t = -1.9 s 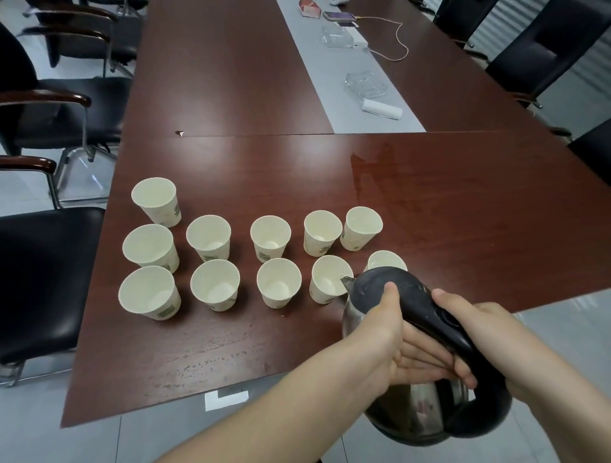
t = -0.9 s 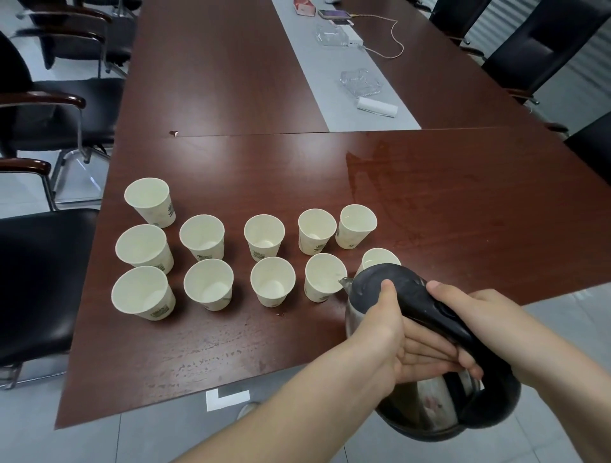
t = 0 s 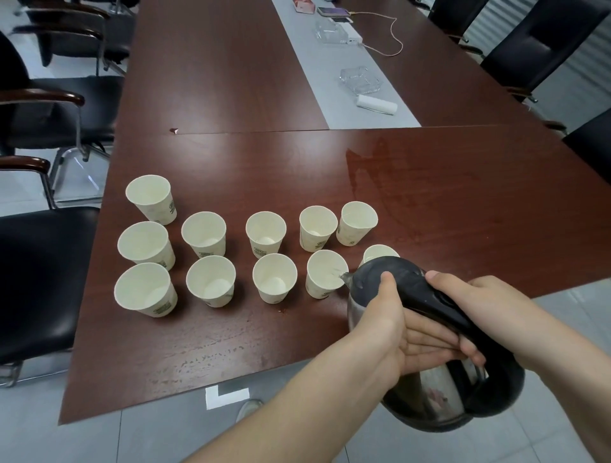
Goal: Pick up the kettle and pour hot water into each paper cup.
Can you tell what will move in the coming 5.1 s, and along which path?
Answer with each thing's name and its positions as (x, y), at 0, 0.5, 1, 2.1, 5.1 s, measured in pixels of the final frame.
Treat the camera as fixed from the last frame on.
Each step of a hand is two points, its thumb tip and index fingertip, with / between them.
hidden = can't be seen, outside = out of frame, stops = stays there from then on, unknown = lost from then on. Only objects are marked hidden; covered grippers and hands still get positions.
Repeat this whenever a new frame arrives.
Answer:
right hand: (422, 274)/(454, 337) (422, 273)/(453, 339) (438, 286)/(468, 354) unknown

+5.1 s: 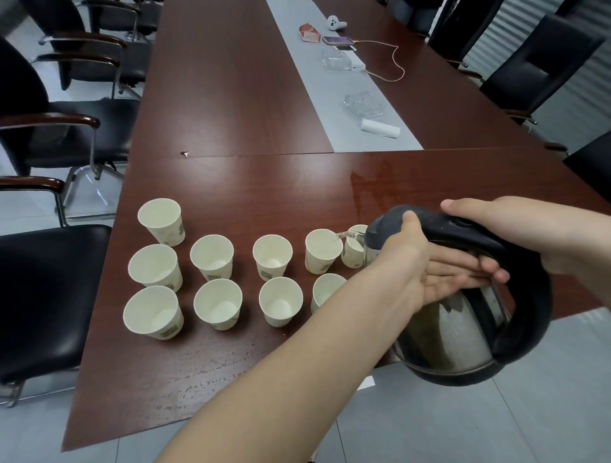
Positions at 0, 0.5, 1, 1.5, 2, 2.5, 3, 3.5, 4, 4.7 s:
steel kettle with black handle: hidden hidden hidden hidden (406, 405) (318, 422) (321, 414) (334, 406) (340, 403) (346, 409)

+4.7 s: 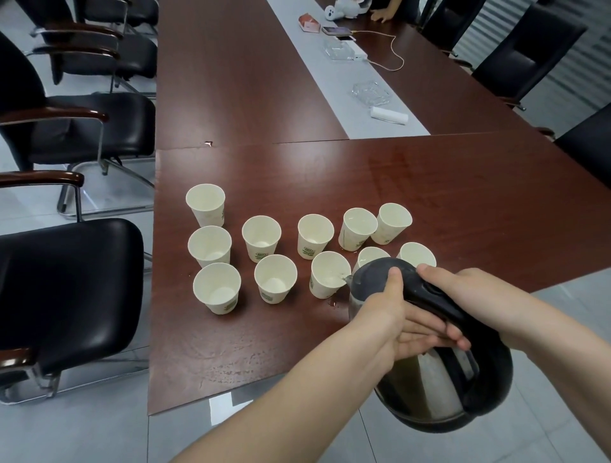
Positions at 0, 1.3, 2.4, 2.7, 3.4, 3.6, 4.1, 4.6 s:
steel kettle with black handle: (429, 344) (429, 343) (447, 325) (460, 300) (433, 258) (426, 255) (426, 257) (426, 262)
left hand: (395, 268)/(442, 329) (396, 269)/(443, 329) (457, 258)/(489, 337) (453, 206)/(491, 282) (410, 171)/(455, 226) (400, 174)/(444, 224) (397, 178)/(442, 227) (393, 184)/(441, 231)
right hand: (415, 269)/(435, 320) (414, 265)/(438, 321) (485, 264)/(508, 356) (489, 186)/(500, 284) (423, 152)/(444, 213) (412, 155)/(431, 210) (407, 158)/(430, 215) (404, 162)/(430, 219)

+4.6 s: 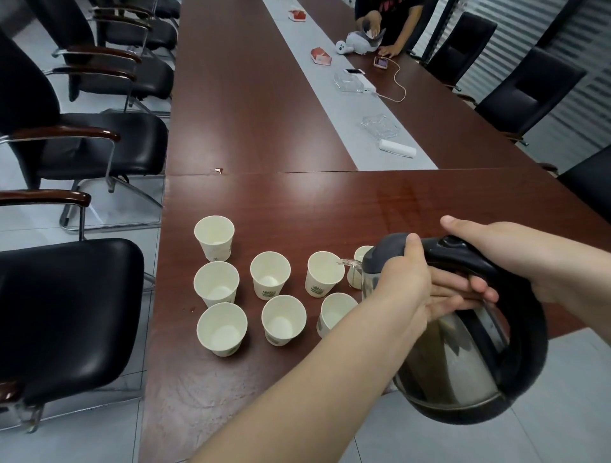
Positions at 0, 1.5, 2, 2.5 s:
left hand: (414, 236)/(466, 293) (414, 239)/(463, 297) (462, 240)/(500, 327) unknown
right hand: (429, 219)/(459, 284) (433, 227)/(452, 287) (501, 241)/(498, 325) unknown

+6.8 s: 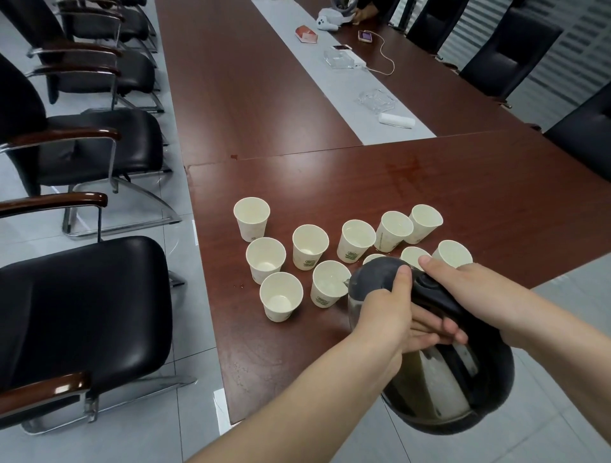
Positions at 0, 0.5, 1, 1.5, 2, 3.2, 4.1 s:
steel kettle with black handle: hidden hidden (446, 332) (428, 291) (402, 269) (404, 264) (402, 264)

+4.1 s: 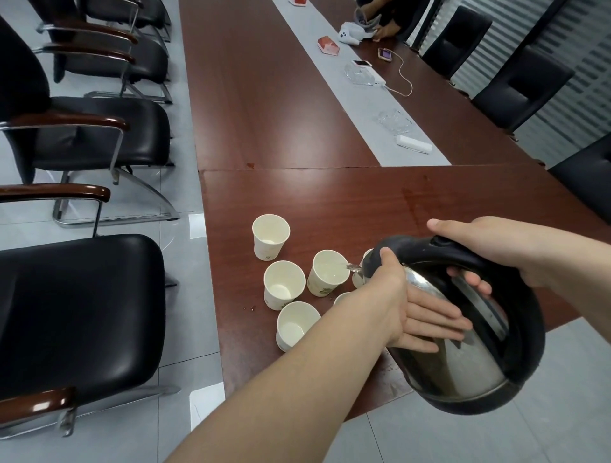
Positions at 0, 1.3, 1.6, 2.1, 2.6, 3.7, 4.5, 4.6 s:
steel kettle with black handle: (453, 324) (493, 347) (513, 395) (446, 437) (430, 435) (446, 408) (454, 400) (455, 399)
left hand: (392, 243)/(463, 325) (446, 253)/(500, 365) (445, 285)/(503, 404) (378, 336)/(435, 424) (356, 339)/(410, 415) (358, 326)/(420, 384) (361, 322)/(427, 378) (362, 321)/(429, 377)
right hand: (418, 224)/(451, 278) (516, 249)/(530, 333) (534, 300)/(526, 365) (436, 332)/(451, 400) (394, 325)/(422, 394) (380, 306)/(419, 362) (380, 300)/(421, 353) (379, 299)/(420, 352)

